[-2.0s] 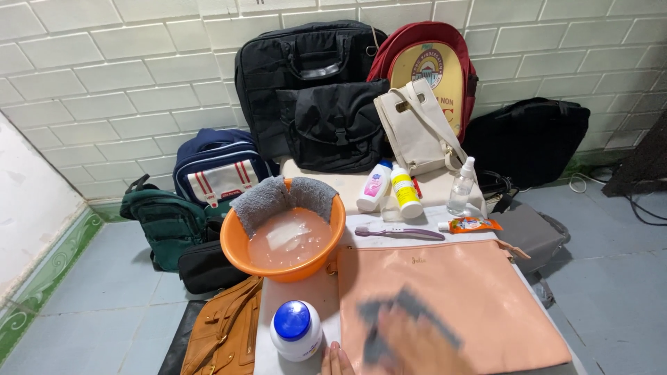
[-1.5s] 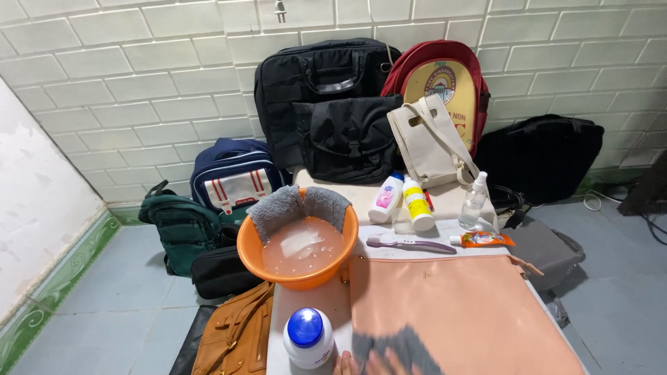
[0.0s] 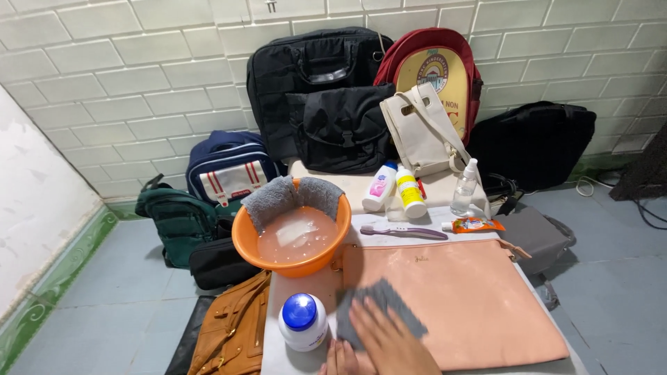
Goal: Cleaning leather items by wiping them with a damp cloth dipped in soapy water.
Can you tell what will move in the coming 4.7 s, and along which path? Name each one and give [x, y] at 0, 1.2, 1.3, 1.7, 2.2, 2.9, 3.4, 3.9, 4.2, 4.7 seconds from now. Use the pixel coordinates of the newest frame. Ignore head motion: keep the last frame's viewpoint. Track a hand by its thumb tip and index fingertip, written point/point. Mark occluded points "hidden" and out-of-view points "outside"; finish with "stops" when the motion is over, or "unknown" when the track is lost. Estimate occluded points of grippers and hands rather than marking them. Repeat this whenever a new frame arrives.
small grey wiping cloth: [377, 315] [415, 313] [419, 277] [401, 319] [455, 249] [474, 291] [428, 335] [493, 250] [478, 306] [526, 311]
left hand: [351, 343]/[349, 341] [348, 349]/[348, 344] [348, 352]/[348, 343] [346, 348]/[345, 341] [383, 364]/[347, 336] [346, 344]/[347, 341] [345, 345]/[346, 343] [349, 348]/[347, 340] [348, 349]/[347, 343] outside/[346, 342]
right hand: [363, 338]/[365, 307] [403, 361]/[388, 330] [399, 318]/[396, 283] [387, 354]/[379, 318] [426, 277]/[436, 249] [449, 326]/[449, 291] [412, 361]/[403, 340] [465, 270]/[488, 249] [440, 342]/[449, 302] [487, 323]/[518, 305]

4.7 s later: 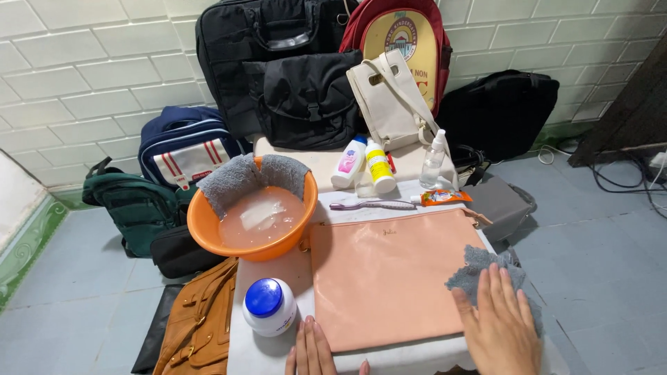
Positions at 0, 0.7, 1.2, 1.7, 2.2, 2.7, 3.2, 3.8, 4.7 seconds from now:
small grey wiping cloth: [493, 283] [509, 304] [364, 334] [442, 319] [482, 274] [393, 297] [366, 279] [419, 235] [418, 235]
left hand: [363, 359]/[318, 328] [362, 353]/[319, 325] [326, 339]/[317, 327] [357, 351]/[316, 329] [321, 338]/[320, 327] stops
right hand: [457, 299]/[486, 278] [478, 326]/[490, 299] [344, 353]/[340, 338] [396, 343]/[416, 307] [441, 294]/[467, 270] [385, 336]/[376, 291] [335, 329]/[341, 291] [381, 265]/[386, 246] [383, 260]/[399, 228]

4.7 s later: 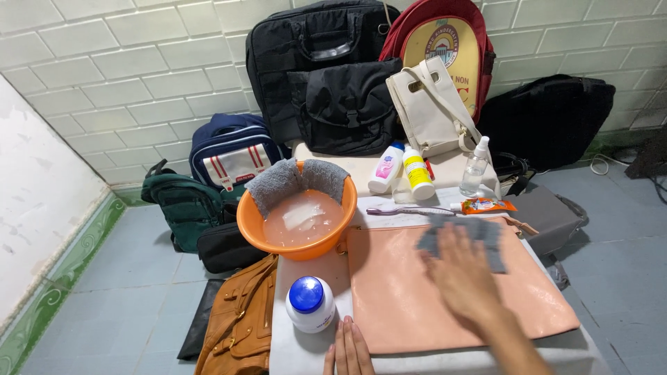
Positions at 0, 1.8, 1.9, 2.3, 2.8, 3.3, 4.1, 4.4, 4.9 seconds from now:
small grey wiping cloth: [463, 242] [379, 260] [379, 261] [391, 334] [400, 268] [405, 320] [421, 301] [481, 337] [484, 247]
left hand: [359, 338]/[357, 327] [358, 334]/[358, 336] [360, 334]/[360, 336] [358, 325]/[359, 327] [360, 334]/[361, 338] [360, 327]/[360, 330] [373, 324]/[363, 337] [369, 328]/[357, 339] [361, 326]/[360, 328]
right hand: [425, 264]/[442, 233] [344, 282]/[356, 257] [346, 285]/[355, 257] [366, 364]/[357, 333] [370, 302]/[373, 273] [392, 353]/[391, 312] [406, 336]/[403, 316] [465, 352]/[459, 324] [439, 276]/[436, 255]

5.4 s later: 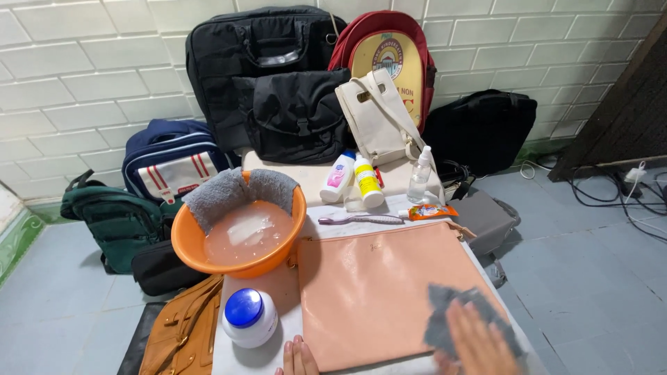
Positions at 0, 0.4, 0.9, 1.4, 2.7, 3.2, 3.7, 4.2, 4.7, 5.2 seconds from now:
small grey wiping cloth: [466, 319] [471, 306] [466, 279] [437, 296] [346, 338] [337, 278] [315, 269] [352, 346] [337, 316] [352, 336]
pink leather pouch: [395, 294] [395, 294] [395, 294] [395, 294] [395, 294] [395, 294] [395, 294] [395, 294] [396, 276] [397, 285]
left hand: [314, 337]/[308, 346] [310, 337]/[308, 344] [309, 341]/[308, 341] [311, 342]/[308, 349] [315, 365]/[304, 348] [319, 350]/[316, 341] [307, 349]/[306, 354] [307, 348]/[302, 344] [310, 345]/[307, 347] [309, 354]/[311, 355]
right hand: [435, 350]/[452, 311] [426, 335]/[450, 299] [441, 305]/[459, 274] [398, 342]/[413, 290] outside/[310, 318] [309, 318]/[316, 279] [283, 306]/[294, 274] outside/[317, 366] [319, 363]/[309, 325] outside/[328, 352]

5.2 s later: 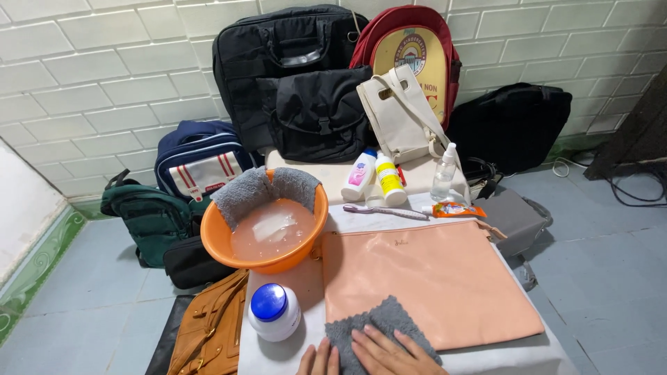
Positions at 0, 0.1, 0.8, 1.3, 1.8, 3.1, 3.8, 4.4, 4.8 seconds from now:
small grey wiping cloth: [377, 333] [382, 321] [363, 323] [372, 244] [404, 244] [456, 314] [368, 334] [406, 282] [389, 293]
left hand: [333, 350]/[335, 350] [339, 356]/[338, 344] [334, 355]/[334, 348] [354, 353]/[342, 353] [355, 355]/[339, 351] [343, 355]/[344, 353] [328, 352]/[307, 337] [353, 356]/[355, 353] [352, 352]/[343, 339]
right hand: [372, 373]/[353, 348] [357, 363]/[356, 321] [351, 363]/[337, 338] [340, 257]/[355, 232] [387, 275]/[386, 244] [446, 353]/[450, 314] outside/[340, 351] [397, 329]/[392, 288] [374, 344]/[359, 330]

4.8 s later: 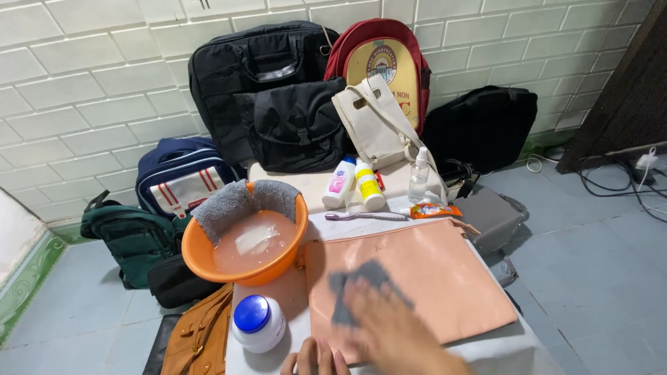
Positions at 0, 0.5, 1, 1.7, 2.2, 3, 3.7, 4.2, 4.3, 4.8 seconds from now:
small grey wiping cloth: [365, 292] [415, 239] [435, 235] [431, 234] [446, 255] [390, 235] [432, 283] [456, 279] [429, 311] [442, 317]
left hand: [335, 353]/[325, 340] [377, 299]/[352, 272] [372, 297]/[346, 273] [371, 296]/[344, 269] [371, 297]/[344, 268] [376, 296]/[345, 268] stops
right hand: [351, 342]/[338, 330] [386, 264]/[400, 234] [421, 263]/[429, 233] [405, 255]/[420, 229] [427, 292]/[439, 255] [370, 264]/[370, 227] [408, 324]/[415, 286] [418, 316]/[443, 275] [395, 365]/[412, 311] [399, 349]/[424, 310]

